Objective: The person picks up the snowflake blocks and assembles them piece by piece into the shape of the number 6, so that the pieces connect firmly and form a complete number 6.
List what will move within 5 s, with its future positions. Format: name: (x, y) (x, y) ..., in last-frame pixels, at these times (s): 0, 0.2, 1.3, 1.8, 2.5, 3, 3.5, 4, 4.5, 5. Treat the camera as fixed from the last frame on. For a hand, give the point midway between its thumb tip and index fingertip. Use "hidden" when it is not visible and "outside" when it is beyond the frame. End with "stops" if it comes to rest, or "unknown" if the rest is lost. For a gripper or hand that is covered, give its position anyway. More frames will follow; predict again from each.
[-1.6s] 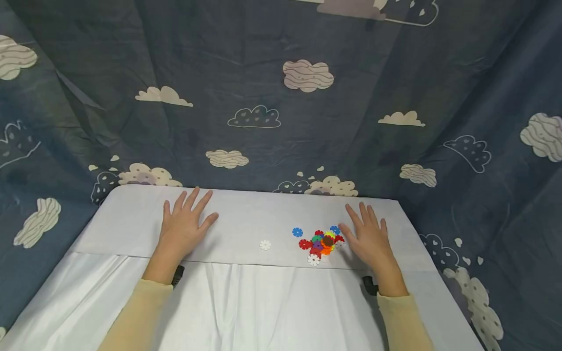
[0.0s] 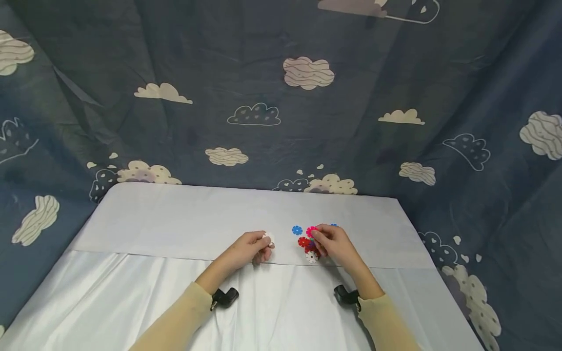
white snowflake block: (269, 237) (270, 239) (274, 245) (264, 245) (261, 243) (262, 243) (263, 243) (270, 266) (264, 263) (263, 262)
pink snowflake block: (312, 231) (295, 237) (282, 248) (272, 242) (271, 240) (273, 243) (273, 243) (269, 249) (266, 255) (264, 255)
light blue snowflake block: (297, 230) (297, 230) (297, 230) (297, 230) (291, 236) (283, 241) (282, 242) (278, 250) (269, 244) (268, 241)
left hand: (280, 242) (279, 245) (288, 245) (284, 243) (281, 241) (284, 242) (285, 242) (289, 248) (278, 244) (276, 243)
right hand: (319, 234) (303, 239) (293, 250) (306, 226) (295, 235) (291, 239) (291, 239) (285, 244) (326, 238) (321, 236)

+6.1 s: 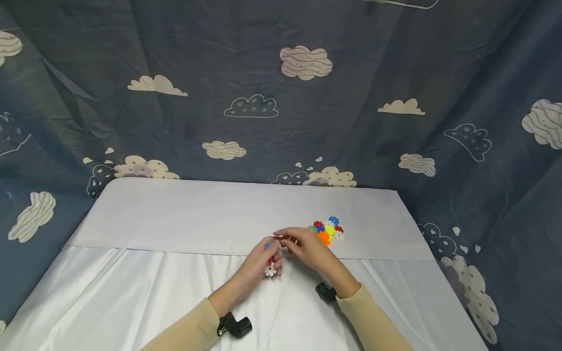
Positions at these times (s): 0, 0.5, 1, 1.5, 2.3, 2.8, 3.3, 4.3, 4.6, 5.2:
white snowflake block: (270, 270) (266, 270) (267, 271) (267, 272) (268, 275) (273, 278) (264, 280) (262, 281) (262, 281) (267, 280)
pink snowflake block: (271, 261) (267, 261) (268, 261) (269, 265) (268, 266) (271, 270) (264, 270) (262, 271) (262, 272) (267, 271)
light blue snowflake block: (268, 246) (264, 244) (266, 244) (268, 245) (267, 249) (269, 258) (264, 259) stops
brown snowflake block: (279, 237) (275, 238) (277, 239) (279, 240) (277, 244) (274, 249) hidden hidden hidden (268, 249)
white snowflake block: (310, 249) (310, 249) (307, 244) (285, 237) (281, 239) (280, 242) (272, 241) stops
right hand: (288, 237) (314, 242) (315, 245) (296, 235) (291, 236) (288, 238) (317, 224) (292, 243) stops

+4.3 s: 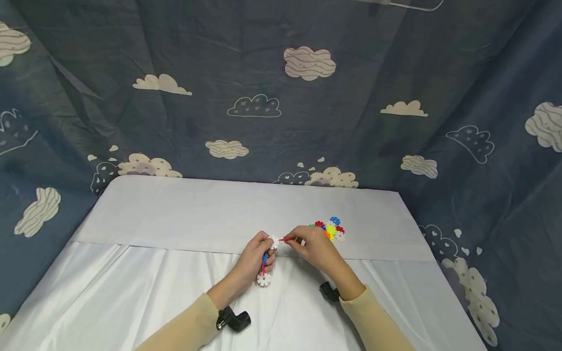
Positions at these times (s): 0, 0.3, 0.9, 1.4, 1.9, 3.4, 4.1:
light blue snowflake block: (265, 258) (265, 258) (266, 259) (264, 253) (261, 246) stops
left hand: (280, 242) (280, 242) (281, 236) (277, 230) (287, 242) (288, 238) (287, 234)
right hand: (293, 242) (291, 244) (291, 241) (292, 240) (290, 237) (308, 227) (302, 232)

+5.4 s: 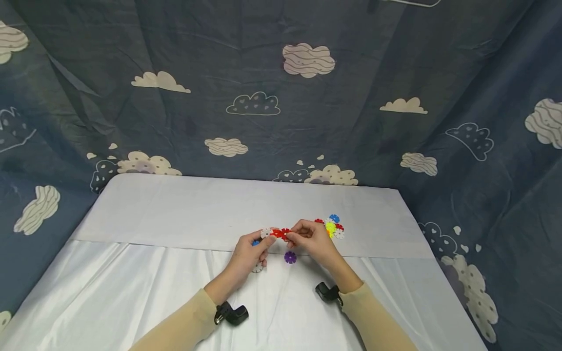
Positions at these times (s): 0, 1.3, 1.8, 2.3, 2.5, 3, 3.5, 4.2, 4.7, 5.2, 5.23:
white snowflake block: (257, 267) (267, 270) (269, 287) (284, 276) (284, 277) (286, 277) (291, 284) stops
pink snowflake block: hidden (264, 263) (264, 278) (276, 273) (276, 272) (278, 273) (282, 280) stops
light blue snowflake block: (256, 243) (260, 253) (257, 270) (268, 268) (267, 267) (268, 268) (272, 276) stops
brown snowflake block: hidden (263, 243) (264, 251) (264, 259) (265, 259) (264, 260) (269, 268) (267, 270) hidden hidden hidden
white snowflake block: (266, 233) (269, 238) (263, 252) (262, 251) (263, 251) (261, 253) (267, 259) (267, 261) stops
red snowflake block: (277, 233) (278, 235) (272, 245) (268, 244) (267, 243) (264, 242) (269, 250) (269, 252) hidden hidden hidden
red snowflake block: (285, 234) (286, 231) (277, 239) (265, 231) (268, 232) (266, 233) (272, 239) (272, 243) (265, 240) stops
purple snowflake block: (290, 257) (290, 257) (290, 257) (289, 257) (290, 257) (290, 247) (283, 235) (282, 239) (282, 237) (277, 237) (277, 237)
right hand: (296, 235) (296, 231) (286, 237) (297, 252) (298, 255) (298, 246) (293, 235) (289, 239) (288, 236) (326, 233) (327, 232)

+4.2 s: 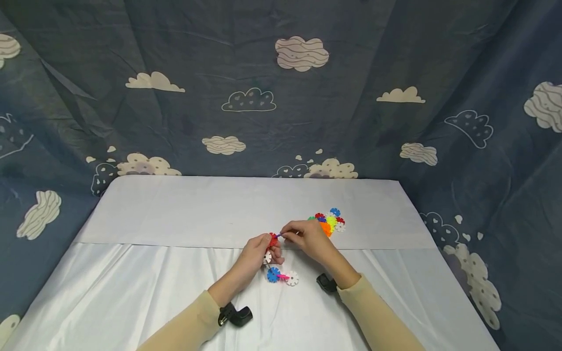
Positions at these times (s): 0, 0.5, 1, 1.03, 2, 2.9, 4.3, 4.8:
orange snowflake block: (326, 228) (326, 228) (323, 226) (322, 226) (284, 228) (277, 230) stops
dark red snowflake block: hidden hidden hidden hidden hidden (311, 230) (286, 229) (285, 231)
green snowflake block: (312, 220) (312, 220) (307, 222) (302, 223) hidden (300, 225) stops
left hand: (284, 240) (287, 237) (284, 233) (284, 233) (287, 235) (285, 231) (282, 226) (282, 226)
right hand: (289, 235) (288, 232) (327, 227) (327, 227) (293, 230) (310, 219) (298, 232) (293, 235)

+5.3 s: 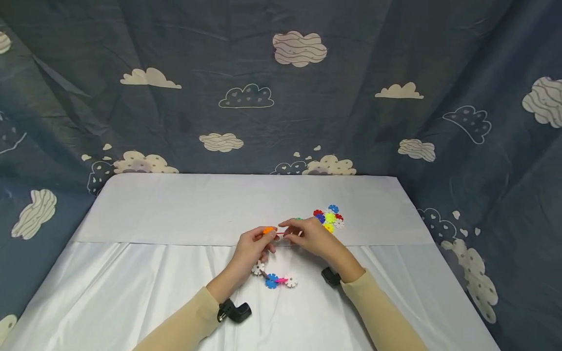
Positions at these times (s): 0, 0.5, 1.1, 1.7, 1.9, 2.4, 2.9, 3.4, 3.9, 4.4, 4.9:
dark blue snowflake block: (321, 218) (320, 219) (286, 232) stops
right hand: (293, 230) (329, 219) (298, 233) stops

